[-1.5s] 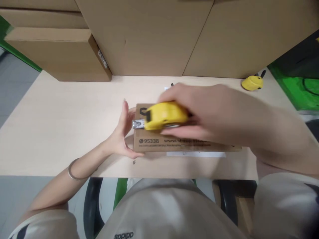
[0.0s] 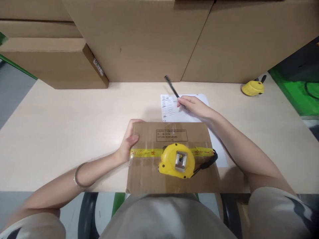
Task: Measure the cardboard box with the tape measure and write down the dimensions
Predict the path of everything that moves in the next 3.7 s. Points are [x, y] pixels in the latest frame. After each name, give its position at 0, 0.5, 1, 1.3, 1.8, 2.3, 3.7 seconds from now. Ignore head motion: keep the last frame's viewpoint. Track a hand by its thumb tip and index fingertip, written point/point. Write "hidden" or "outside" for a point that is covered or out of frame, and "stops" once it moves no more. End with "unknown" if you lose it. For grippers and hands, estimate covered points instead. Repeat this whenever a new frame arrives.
yellow tape measure: [177, 161] [177, 161] [177, 161] [177, 161] [177, 161] [177, 161] [146, 147]
black pen: [173, 89] [193, 101] [192, 99] [192, 100] [193, 98] [193, 96] [176, 112]
left hand: [138, 135]/[142, 125] [137, 136]/[143, 125] [137, 135]/[143, 125] [136, 135]/[143, 125] [136, 135]/[143, 126] [136, 134]/[143, 126] [125, 136]/[145, 129]
right hand: [174, 100]/[179, 108] [164, 114]/[174, 112] [165, 113]/[175, 112] [164, 114]/[176, 112] [164, 114]/[177, 112] [167, 111]/[179, 111] [142, 157]/[125, 143]

